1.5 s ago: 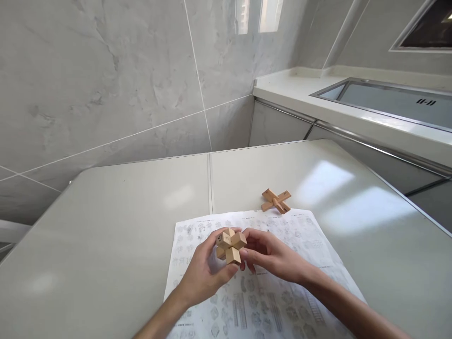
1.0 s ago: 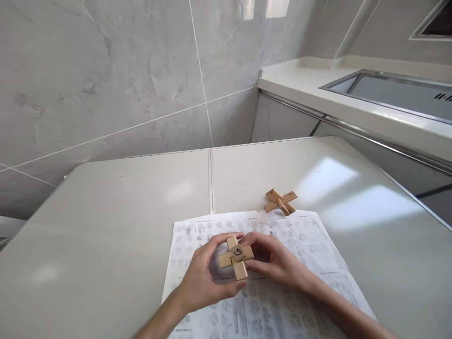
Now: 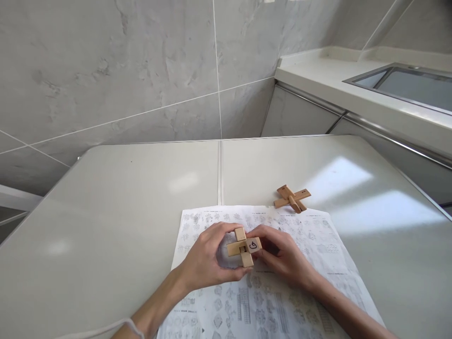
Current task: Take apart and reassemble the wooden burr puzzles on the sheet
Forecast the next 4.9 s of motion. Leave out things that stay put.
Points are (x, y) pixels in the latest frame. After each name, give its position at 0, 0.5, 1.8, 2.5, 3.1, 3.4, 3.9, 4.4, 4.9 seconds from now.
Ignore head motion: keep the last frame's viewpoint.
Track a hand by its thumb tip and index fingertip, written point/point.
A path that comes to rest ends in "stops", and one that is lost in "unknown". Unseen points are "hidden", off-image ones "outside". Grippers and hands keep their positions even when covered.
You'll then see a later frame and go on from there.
light wooden notched block: (244, 248) (229, 225) hidden hidden (226, 222) stops
light wooden C-shaped block: (237, 248) (240, 239) (239, 232) (240, 233) (245, 240) (244, 242) (237, 225) (215, 217) (225, 231)
light wooden block with black logo: (253, 246) (256, 236) (249, 233) (251, 236) (260, 253) (259, 257) (246, 242) (250, 224) (250, 226)
left hand: (248, 269)/(245, 232) (236, 244)/(234, 217) (234, 237)/(235, 231) (233, 238)/(235, 235) (240, 242)/(242, 245) (240, 248)/(240, 244) (234, 235)/(226, 233) (215, 222)/(209, 230) (226, 244)/(215, 251)
right hand: (255, 248)/(246, 244) (254, 240)/(248, 238) (250, 241)/(248, 243) (253, 247)/(252, 253) (263, 264)/(258, 275) (264, 266)/(254, 278) (250, 256)/(253, 252) (257, 233)/(261, 234) (257, 231)/(263, 237)

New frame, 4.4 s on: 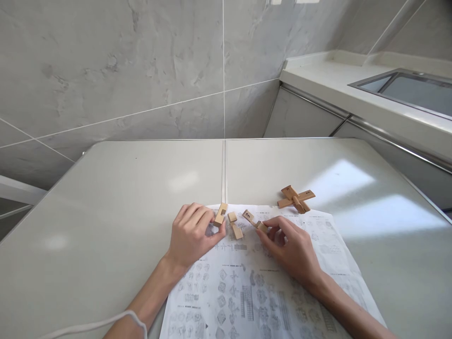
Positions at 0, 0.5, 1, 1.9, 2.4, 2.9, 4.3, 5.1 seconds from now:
light wooden notched block: (235, 226) (235, 226) (238, 228) (202, 199) (206, 200) hidden hidden hidden
light wooden C-shaped block: (220, 215) (230, 228) (230, 232) (196, 202) (204, 209) (202, 211) hidden hidden
light wooden block with black logo: (254, 222) (254, 224) (251, 224) (211, 198) (218, 194) (214, 198) (211, 200) (216, 210)
left hand: (220, 219)/(214, 226) (231, 241)/(220, 247) (242, 245)/(242, 213) (210, 208)/(213, 196) (214, 210)/(215, 193) (215, 210)/(216, 196) (202, 204)/(210, 198) (209, 207)/(216, 208)
right hand: (261, 231)/(265, 232) (261, 229)/(267, 235) (253, 234)/(256, 233) (278, 207)/(261, 210) (282, 204)/(266, 207) (281, 204)/(266, 207) (275, 208)/(263, 215) (276, 208)/(263, 217)

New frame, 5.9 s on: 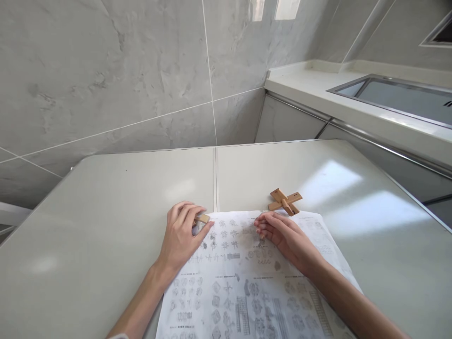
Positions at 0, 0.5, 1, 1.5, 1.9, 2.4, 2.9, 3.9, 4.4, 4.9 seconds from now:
light wooden block with black logo: (202, 218) (199, 218) (196, 217) (192, 215) stops
brown notched wooden slat: (285, 202) (285, 202) (285, 202) (285, 199) (261, 222) (249, 276) (244, 265) (246, 261) (235, 253) (234, 251)
brown notched wooden slat with logo: (284, 202) (284, 202) (284, 202) (282, 197) (256, 220) (242, 269) (236, 261) (233, 260) (238, 256) (238, 255)
brown slotted wooden slat: (285, 202) (285, 202) (285, 202) (287, 199) (260, 224) (247, 273) (242, 265) (241, 264) (241, 251) (239, 251)
left hand: (210, 222)/(207, 214) (207, 220)/(210, 215) (203, 218)/(199, 204) (206, 222)/(204, 207) (238, 258)/(227, 220) (252, 324)/(251, 241) (252, 308)/(240, 234) (256, 312)/(238, 233) (255, 290)/(238, 229) (257, 287)/(237, 230)
right hand: (267, 212)/(258, 223) (265, 213)/(258, 224) (271, 209)/(266, 215) (287, 200)/(284, 206) (259, 236)/(274, 271) (257, 284)/(283, 290) (252, 261)/(272, 279) (250, 256)/(264, 282) (252, 255)/(247, 251) (257, 246)/(249, 247)

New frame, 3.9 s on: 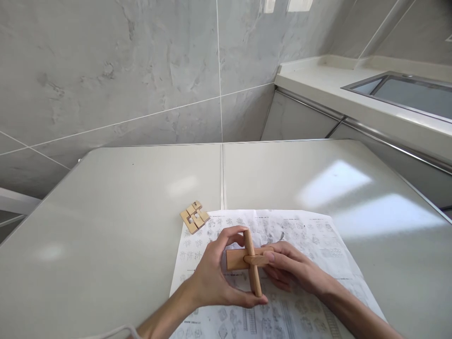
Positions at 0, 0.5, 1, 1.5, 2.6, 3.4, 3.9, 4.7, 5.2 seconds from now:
brown notched wooden slat: (256, 260) (245, 251) (243, 249) (244, 257) (260, 232) (259, 228) stops
brown notched wooden slat with logo: (244, 258) (249, 254) (248, 254) (245, 249) (236, 234) (242, 237) stops
brown slotted wooden slat: (252, 263) (252, 250) (249, 249) (249, 254) (237, 237) (241, 240) (247, 249) (247, 253) (254, 253)
left hand: (267, 312)/(248, 231) (264, 289)/(247, 227) (267, 286)/(246, 228) (259, 274)/(245, 225) (252, 252)/(228, 211) (257, 260)/(235, 214) (261, 271)/(244, 218) (257, 261)/(249, 221) (258, 272)/(253, 224)
right hand: (261, 254)/(274, 282) (262, 254)/(257, 249) (267, 245)/(260, 245) (264, 259)/(258, 244) (259, 246)/(262, 214) (264, 245)/(254, 231) (262, 250)/(255, 246) (262, 257)/(257, 258) (267, 245)/(261, 249)

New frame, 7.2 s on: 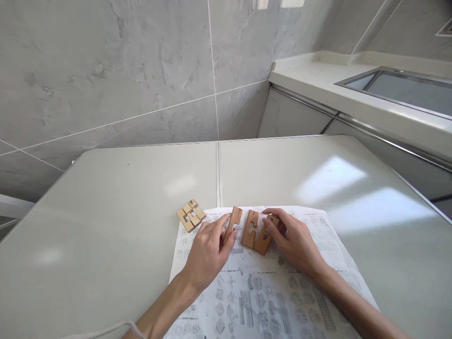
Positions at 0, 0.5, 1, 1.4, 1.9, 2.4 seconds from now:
brown notched wooden slat: (250, 229) (250, 229) (250, 229) (251, 229) (235, 247) (218, 219)
brown notched wooden slat with logo: (233, 222) (236, 225) (238, 224) (238, 228) (225, 224) (208, 211)
brown slotted wooden slat: (265, 236) (263, 235) (262, 236) (262, 238) (245, 245) (227, 229)
left hand: (235, 232)/(233, 217) (234, 233)/(236, 218) (235, 233)/(235, 226) (242, 241)/(242, 226) (248, 255)/(248, 225) (228, 231)/(232, 216)
right hand: (265, 218)/(263, 217) (263, 221)/(260, 216) (262, 222)/(259, 217) (262, 225)/(256, 214) (256, 243)/(242, 228) (256, 250)/(244, 223)

